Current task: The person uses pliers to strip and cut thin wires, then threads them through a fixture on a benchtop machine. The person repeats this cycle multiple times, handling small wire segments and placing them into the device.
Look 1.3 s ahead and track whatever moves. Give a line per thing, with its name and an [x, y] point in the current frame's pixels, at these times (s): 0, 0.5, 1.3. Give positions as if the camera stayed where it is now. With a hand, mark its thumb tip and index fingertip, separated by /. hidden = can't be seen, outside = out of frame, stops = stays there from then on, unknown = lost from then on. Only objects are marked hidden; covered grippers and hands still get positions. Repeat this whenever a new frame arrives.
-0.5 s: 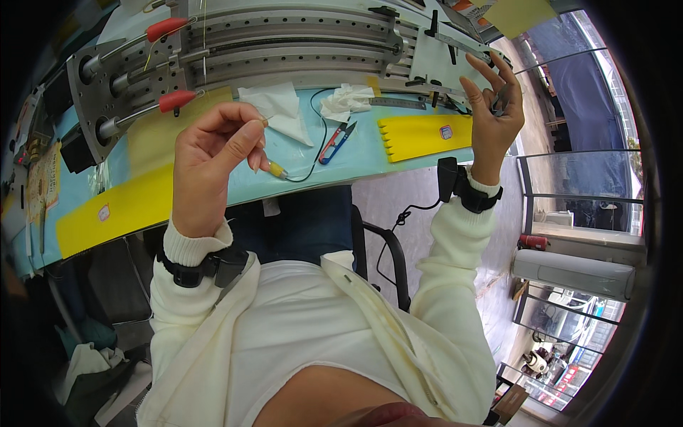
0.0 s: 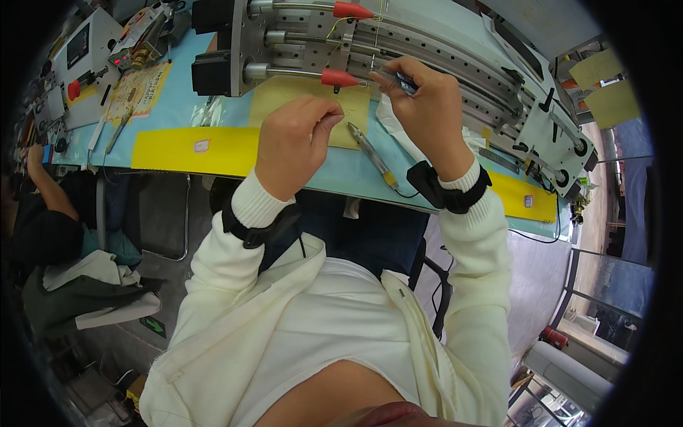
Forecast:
small metal pliers: [403, 81] [503, 209] [553, 227]
thin wire segment: [446, 154] [467, 172] hidden
left hand: [332, 117]/[335, 112] [460, 176]/[457, 175] [497, 176]/[498, 159]
right hand: [382, 84]/[387, 71] [476, 183]/[507, 150] [544, 206]/[557, 207]

